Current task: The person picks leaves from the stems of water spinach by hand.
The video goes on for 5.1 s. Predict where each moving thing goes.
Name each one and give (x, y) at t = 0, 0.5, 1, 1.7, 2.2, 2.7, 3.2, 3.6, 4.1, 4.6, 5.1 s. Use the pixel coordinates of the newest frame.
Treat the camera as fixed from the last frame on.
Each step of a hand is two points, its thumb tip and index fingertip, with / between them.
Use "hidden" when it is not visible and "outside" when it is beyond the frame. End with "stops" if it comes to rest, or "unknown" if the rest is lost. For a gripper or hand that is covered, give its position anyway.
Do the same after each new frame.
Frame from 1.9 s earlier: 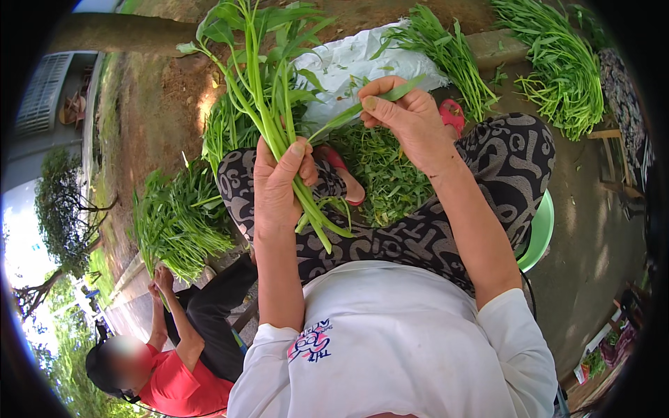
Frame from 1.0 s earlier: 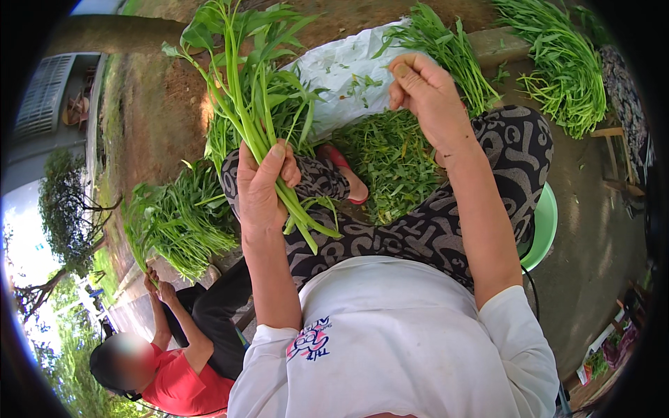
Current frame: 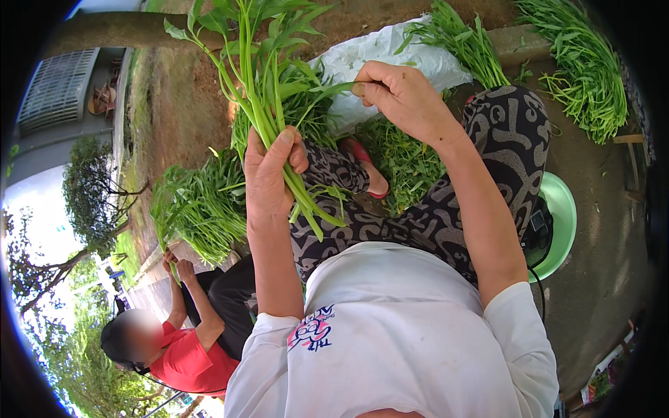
bunch of water spinach stems: (264, 104) (265, 112) (274, 113) (281, 116) (278, 117) (275, 122) (271, 117) (272, 116) (293, 108) (285, 113) (290, 117)
left hand: (288, 133)/(283, 124) (289, 138)/(287, 131) (298, 138)/(293, 130) (306, 138)/(297, 118) (302, 138)/(295, 121) (299, 141)/(292, 122) (277, 127)/(281, 109) (282, 124)/(290, 116) (305, 120)/(309, 108) (303, 124)/(302, 110) (310, 126)/(308, 113)
right hand: (356, 88)/(364, 95) (360, 59)/(356, 76) (337, 90)/(340, 92) (341, 93)/(327, 93) (333, 76)/(333, 83) (325, 103)/(317, 102) (327, 111)/(328, 106) (323, 101)/(325, 104) (329, 91)/(330, 104) (341, 109)/(337, 100) (335, 97)/(332, 91)

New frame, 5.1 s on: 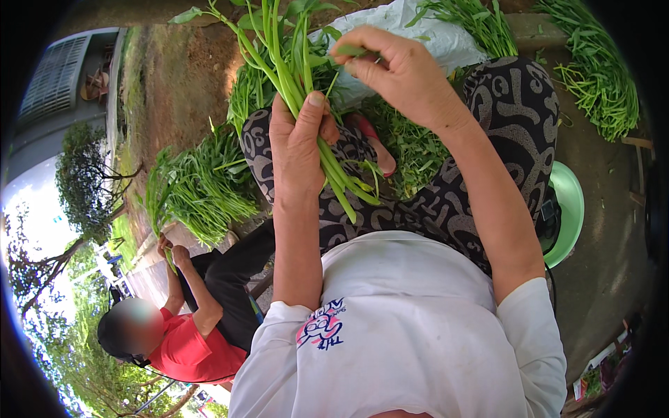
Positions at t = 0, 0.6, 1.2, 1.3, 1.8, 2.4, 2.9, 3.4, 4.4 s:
bunch of water spinach stems: (292, 84) (291, 91) (304, 89) (304, 89) (302, 92) (302, 91) (304, 92) (304, 92) (280, 86)
left hand: (316, 94)/(313, 81) (265, 90)/(308, 93) (284, 90)/(330, 97) (280, 90)/(331, 96) (283, 92)/(326, 93) (286, 92)/(326, 101) (285, 90)/(318, 93) (286, 95)/(322, 91) (257, 80)/(284, 81)
right hand: (347, 62)/(342, 55) (350, 91)/(343, 83) (329, 102)/(319, 92) (333, 100)/(325, 94) (345, 98)/(334, 94) (334, 95)/(323, 89) (339, 114)/(335, 107) (330, 115)/(322, 103) (345, 77)/(354, 76)

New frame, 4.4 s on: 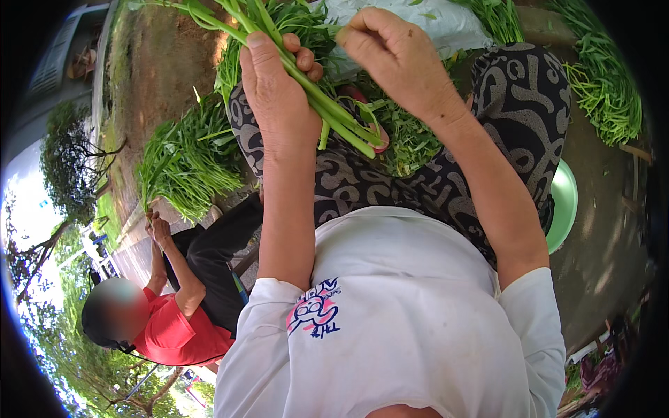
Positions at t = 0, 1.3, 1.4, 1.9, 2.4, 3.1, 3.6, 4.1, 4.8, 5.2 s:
bunch of water spinach stems: (274, 44) (243, 78) (240, 79) (221, 85) (254, 69) (277, 64) (301, 70) (298, 73) (250, 83) (244, 86)
left hand: (249, 35)/(278, 39) (228, 52)/(242, 30) (224, 55)/(247, 28) (202, 69)/(219, 46) (259, 68)/(280, 45) (296, 74)/(293, 52) (337, 83)/(323, 48) (329, 77)/(312, 43) (238, 65)/(244, 36) (228, 69)/(237, 39)
right hand: (346, 38)/(355, 39) (333, 123)/(333, 121) (333, 118)/(330, 112) (343, 116)/(333, 105) (350, 74)/(349, 71) (345, 55)/(350, 51) (342, 59)/(347, 58) (348, 43)/(345, 41) (354, 92)/(345, 87) (358, 95)/(357, 91)

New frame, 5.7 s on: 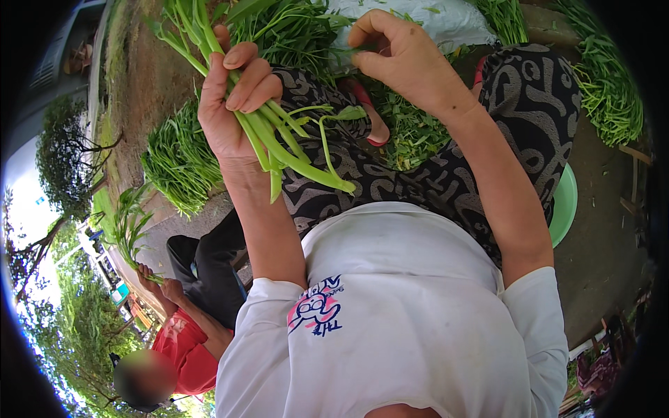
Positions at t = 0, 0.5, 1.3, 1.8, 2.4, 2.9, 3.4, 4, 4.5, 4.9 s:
bunch of water spinach stems: (226, 69) (198, 78) (194, 79) (192, 83) (189, 83) (189, 86) (196, 85) (222, 78) (242, 71) (251, 69)
left hand: (210, 59)/(225, 30) (174, 72)/(183, 48) (170, 73)/(179, 47) (168, 74)/(175, 48) (166, 73)/(173, 47) (165, 78)/(172, 52) (178, 76)/(182, 52) (204, 66)/(217, 33) (227, 57)/(238, 25) (238, 53)/(242, 23)
right hand: (354, 49)/(356, 45) (342, 97)/(327, 93) (338, 124)/(325, 120) (333, 125)/(314, 100) (330, 141)/(313, 131) (344, 78)/(339, 82) (425, 10)/(403, 12) (353, 72)/(343, 68) (336, 113)/(334, 109) (343, 101)/(341, 101)

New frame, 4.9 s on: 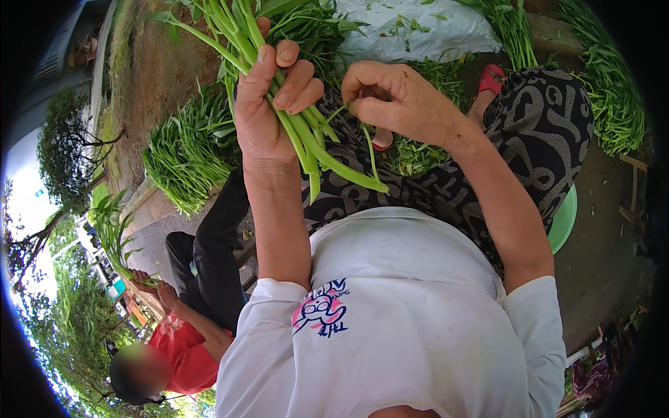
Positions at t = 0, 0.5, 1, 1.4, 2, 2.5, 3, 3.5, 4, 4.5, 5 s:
bunch of water spinach stems: (268, 69) (272, 69) (274, 67) (273, 67) (270, 67) (271, 66) (263, 68) (228, 73) (228, 81) (224, 81) (287, 65)
left hand: (256, 51)/(261, 21) (261, 49)/(267, 19) (267, 49)/(269, 19) (267, 50)/(268, 20) (262, 49)/(262, 20) (270, 48)/(266, 20) (253, 49)/(251, 23) (205, 59)/(217, 33) (197, 60)/(220, 21) (192, 64)/(218, 22) (300, 56)/(296, 24)
right hand: (359, 106)/(356, 107) (368, 74)/(368, 72) (349, 109)/(342, 102) (353, 115)/(346, 111) (359, 87)/(358, 74) (345, 122)/(342, 112) (353, 101)/(357, 91) (362, 82)/(382, 76) (370, 93)/(373, 84) (349, 118)/(347, 114) (372, 75)/(368, 66)

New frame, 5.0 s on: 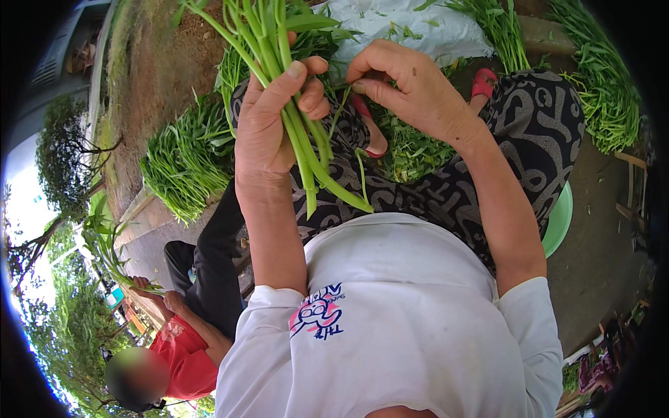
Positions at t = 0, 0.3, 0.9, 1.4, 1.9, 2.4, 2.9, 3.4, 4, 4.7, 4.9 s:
bunch of water spinach stems: (280, 77) (294, 75) (300, 76) (302, 76) (281, 70) (275, 68) (251, 80) (204, 92) (196, 96) stops
left hand: (293, 68)/(289, 36) (309, 72)/(312, 41) (315, 71)/(319, 40) (319, 71)/(321, 40) (297, 66)/(299, 37) (288, 66)/(291, 41) (252, 65)/(266, 39) (201, 80)/(205, 62) (186, 85)/(189, 65) (185, 89)/(189, 68) (185, 92)/(186, 70)
right hand: (363, 85)/(359, 76) (356, 92)/(358, 83) (360, 65)/(360, 72) (353, 96)/(355, 95) (354, 92)/(347, 80) (349, 103)/(339, 94) (363, 69)/(357, 79) (397, 39)/(390, 49) (343, 99)/(334, 97) (411, 27)/(399, 34) (418, 22)/(407, 27)

